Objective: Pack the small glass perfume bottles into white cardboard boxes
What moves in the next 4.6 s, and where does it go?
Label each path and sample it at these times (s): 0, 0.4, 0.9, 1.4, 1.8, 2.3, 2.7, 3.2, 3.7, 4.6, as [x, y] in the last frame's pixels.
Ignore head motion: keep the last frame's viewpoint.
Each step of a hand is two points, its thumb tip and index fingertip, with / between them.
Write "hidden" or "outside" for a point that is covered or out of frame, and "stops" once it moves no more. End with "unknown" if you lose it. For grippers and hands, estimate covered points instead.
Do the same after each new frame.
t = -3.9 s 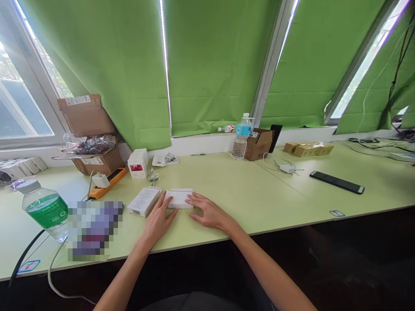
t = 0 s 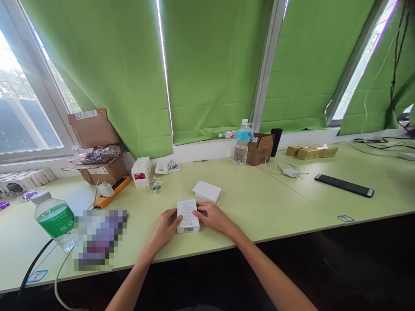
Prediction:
white box with printed text: [187, 215] [186, 207] [183, 205] [182, 204] [183, 203] [184, 200] [184, 199] [183, 198] [185, 198] [186, 201]
left hand: [182, 216]/[183, 210] [180, 214]/[177, 201] [179, 214]/[176, 201] [175, 215]/[173, 203] [176, 215]/[175, 208] [181, 218]/[176, 203] [184, 221]/[177, 204] [182, 210]/[179, 194] [184, 200]/[178, 187] [184, 205]/[179, 191]

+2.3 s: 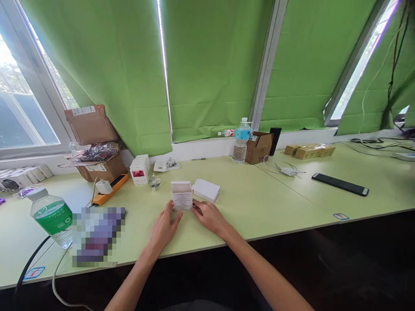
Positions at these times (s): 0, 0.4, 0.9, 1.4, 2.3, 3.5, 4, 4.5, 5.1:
white box with printed text: [182, 198] [183, 196] [183, 196] [185, 195] [187, 198] [184, 198] [183, 198] [169, 195] [162, 193]
left hand: [180, 215]/[175, 201] [182, 218]/[176, 201] [181, 208]/[178, 192] [182, 198]/[177, 184] [183, 203]/[178, 188] [182, 203]/[169, 185] [183, 208]/[180, 200] [168, 208]/[166, 199] [162, 202]/[150, 190]
right hand: [194, 210]/[189, 203] [193, 213]/[190, 199] [194, 206]/[192, 188] [190, 203]/[191, 183] [192, 202]/[192, 186] [191, 204]/[193, 183] [191, 208]/[199, 183] [191, 212]/[188, 195] [195, 206]/[192, 198]

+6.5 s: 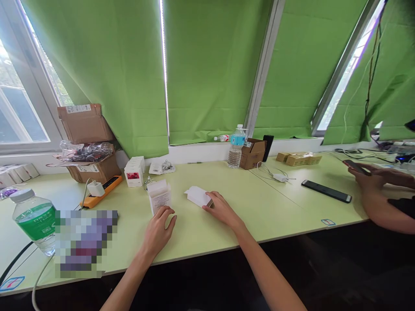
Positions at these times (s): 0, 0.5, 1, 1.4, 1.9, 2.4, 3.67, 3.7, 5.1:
plain white cardboard insert: [198, 196] [195, 193] [175, 200] [177, 204] [180, 216] [180, 216] [183, 212] [184, 212] [197, 192]
white box with printed text: [160, 196] [160, 196] [160, 196] [160, 196] [160, 196] [160, 196] [163, 202] [163, 202] [188, 219]
left hand: [175, 218]/[177, 215] [176, 218]/[177, 215] [176, 212]/[178, 209] [178, 215]/[178, 207] [175, 222]/[179, 212] [175, 217]/[179, 208] [162, 208]/[164, 204] [162, 208]/[165, 204] [178, 222]/[175, 203]
right hand: [206, 207]/[206, 195] [203, 204]/[204, 190] [188, 220]/[186, 195] [185, 222]/[187, 192] [187, 219]/[185, 214] [187, 219]/[185, 214] [190, 215]/[187, 209] [191, 214]/[188, 208] [206, 197]/[203, 190]

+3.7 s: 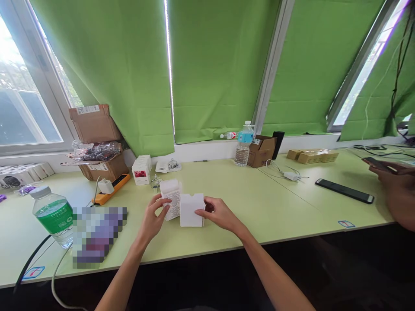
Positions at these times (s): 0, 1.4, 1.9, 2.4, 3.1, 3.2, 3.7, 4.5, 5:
plain white cardboard insert: [192, 210] [204, 191] [202, 192] [200, 193] [200, 192] [200, 193] [197, 194] [195, 200] [195, 203]
white box with printed text: [171, 200] [196, 217] stops
left hand: [169, 206]/[172, 202] [186, 220]/[182, 202] [186, 221]/[182, 199] [184, 217]/[186, 205] [184, 217]/[187, 205] [184, 217]/[187, 206] [185, 216]/[187, 205] [185, 213]/[186, 202] [185, 213]/[186, 202]
right hand: [199, 212]/[195, 207] [214, 195]/[210, 189] [213, 196]/[209, 185] [212, 195]/[208, 186] [212, 195]/[209, 183] [211, 195]/[209, 183] [209, 198]/[206, 188] [206, 203]/[204, 194] [205, 205]/[203, 196]

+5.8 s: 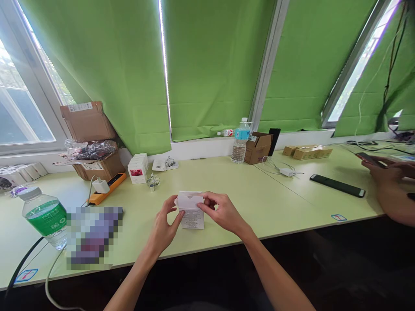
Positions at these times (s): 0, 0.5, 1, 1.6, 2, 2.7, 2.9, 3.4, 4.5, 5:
white box with printed text: [192, 219] [190, 214] [189, 214] [189, 213] [188, 213] [188, 211] [187, 210] [189, 205] [188, 206] [188, 209]
left hand: [182, 213]/[179, 197] [181, 212]/[183, 202] [181, 212]/[183, 204] [180, 212]/[184, 206] [179, 211]/[185, 207] [179, 213]/[182, 204] [179, 213]/[182, 201] [179, 212]/[174, 193] [182, 213]/[176, 195] [181, 215]/[182, 203]
right hand: [200, 205]/[201, 208] [200, 206]/[196, 205] [199, 207]/[195, 209] [197, 208]/[192, 207] [197, 207]/[192, 207] [200, 205]/[192, 202] [200, 204]/[193, 201] [205, 195]/[201, 193] [202, 199]/[199, 196] [201, 200]/[200, 190]

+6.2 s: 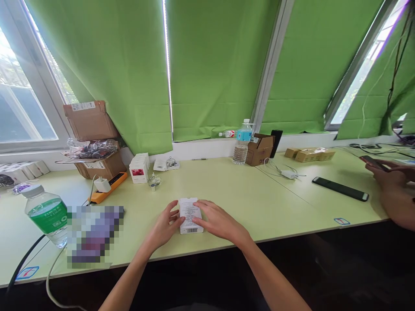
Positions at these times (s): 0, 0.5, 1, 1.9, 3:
white box with printed text: [190, 215] [190, 213] [189, 205] [197, 191] [198, 192]
left hand: [184, 217]/[179, 202] [183, 218]/[181, 203] [183, 217]/[180, 204] [182, 219]/[181, 207] [157, 185]/[147, 180]
right hand: [195, 220]/[193, 205] [187, 249]/[183, 226] [186, 246]/[183, 222] [192, 214]/[191, 207] [189, 216]/[194, 221]

